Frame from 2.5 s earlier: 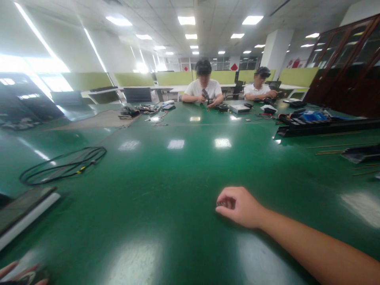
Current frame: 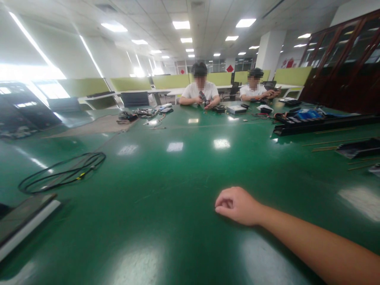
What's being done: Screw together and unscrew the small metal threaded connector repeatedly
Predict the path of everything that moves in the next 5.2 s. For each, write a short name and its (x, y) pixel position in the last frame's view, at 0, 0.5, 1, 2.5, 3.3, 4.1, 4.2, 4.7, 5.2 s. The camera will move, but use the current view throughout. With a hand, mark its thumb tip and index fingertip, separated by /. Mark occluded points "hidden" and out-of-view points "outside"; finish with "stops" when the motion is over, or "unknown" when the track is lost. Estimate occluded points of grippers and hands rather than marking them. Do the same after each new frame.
silver metal connector with dark shaft: hidden hidden (132, 188) (207, 200) (208, 205) stops
right hand: (218, 211)/(218, 211) (217, 211)/(219, 212) (217, 211)/(218, 210) (219, 209)/(215, 199) (218, 212)/(215, 204) stops

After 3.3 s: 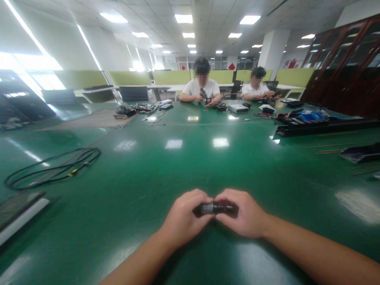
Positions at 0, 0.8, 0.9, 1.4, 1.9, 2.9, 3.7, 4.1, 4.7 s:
silver metal connector with dark shaft: (208, 208) (209, 208) (210, 209) (209, 208) (208, 207) (205, 203) (203, 200) stops
small dark threaded metal piece: (226, 208) (225, 208) (225, 208) (225, 207) (225, 207) (226, 203) (228, 198) stops
left hand: (211, 213)/(213, 206) (211, 213)/(212, 205) (212, 213)/(213, 205) (212, 213)/(212, 205) (212, 211)/(212, 204) (209, 207)/(209, 199) (207, 204)/(206, 196) (205, 204)/(205, 196) (204, 202)/(204, 194)
right hand: (219, 217)/(216, 208) (220, 215)/(216, 210) (220, 215)/(216, 211) (219, 213)/(216, 210) (219, 213)/(218, 210) (221, 207)/(219, 206) (222, 203)/(221, 202) stops

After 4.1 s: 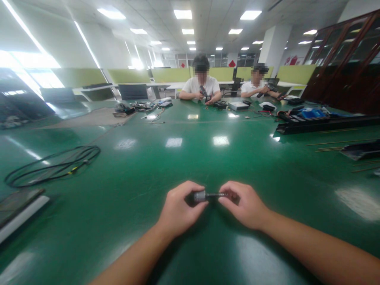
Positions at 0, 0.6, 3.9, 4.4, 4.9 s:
silver metal connector with dark shaft: (201, 196) (200, 194) hidden hidden (115, 200)
right hand: (221, 199)/(221, 198) (223, 198)/(222, 197) (214, 213)/(219, 213) stops

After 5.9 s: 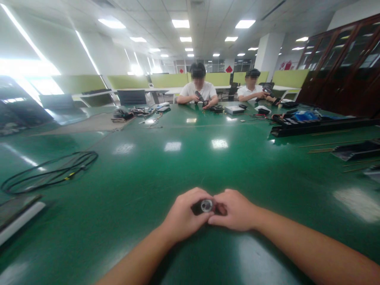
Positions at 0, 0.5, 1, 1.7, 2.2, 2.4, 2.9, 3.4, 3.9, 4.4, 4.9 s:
silver metal connector with dark shaft: (207, 206) (203, 205) (205, 205) (203, 195) (203, 199) (204, 197) (205, 197) stops
left hand: (212, 214)/(214, 206) (214, 216)/(208, 205) (209, 208)/(211, 201) (207, 202)/(210, 190) (207, 206)/(206, 194) (207, 204)/(207, 194) (208, 204)/(210, 194) stops
right hand: (209, 223)/(222, 216) (209, 224)/(222, 217) (211, 224)/(218, 217) (211, 223)/(216, 217) (215, 208)/(212, 201) (216, 207)/(211, 193) (217, 204)/(213, 196) (215, 203)/(212, 200) (216, 204)/(213, 201) stops

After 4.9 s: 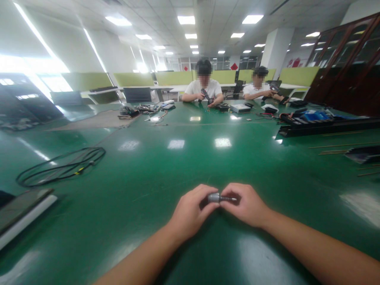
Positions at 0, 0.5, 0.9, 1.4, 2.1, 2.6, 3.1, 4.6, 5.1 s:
silver metal connector with dark shaft: (214, 198) (213, 196) (213, 196) (214, 196) (213, 195) (210, 192) (209, 190) hidden hidden
small dark threaded metal piece: (228, 199) (228, 197) (228, 197) (228, 197) (229, 196) (230, 192) (229, 189) hidden hidden
left hand: (216, 204)/(218, 195) (216, 203)/(217, 193) (216, 203)/(217, 193) (216, 203)/(217, 193) (215, 202)/(216, 192) (213, 197)/(215, 187) (211, 196)/(213, 186) unknown
right hand: (223, 203)/(222, 202) (223, 202)/(223, 201) (224, 202)/(223, 201) (224, 201)/(223, 200) (224, 200)/(225, 200) (223, 194)/(225, 197) (224, 192)/(225, 195) (226, 186)/(232, 199) (225, 187)/(231, 200)

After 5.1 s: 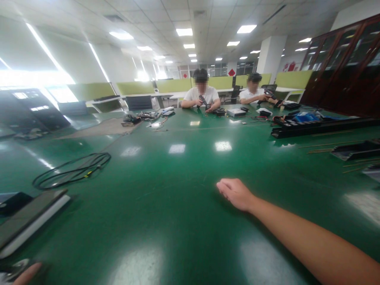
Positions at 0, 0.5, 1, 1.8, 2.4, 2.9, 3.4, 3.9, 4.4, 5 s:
silver metal connector with dark shaft: hidden (19, 270) (19, 270) (19, 270) (118, 213) (154, 192) (204, 199) (201, 196) stops
right hand: (218, 184)/(224, 196) (217, 187)/(222, 197) (216, 192)/(224, 199) (215, 194)/(221, 201) (215, 196)/(219, 201) (215, 197)/(220, 202) (215, 201)/(219, 202) stops

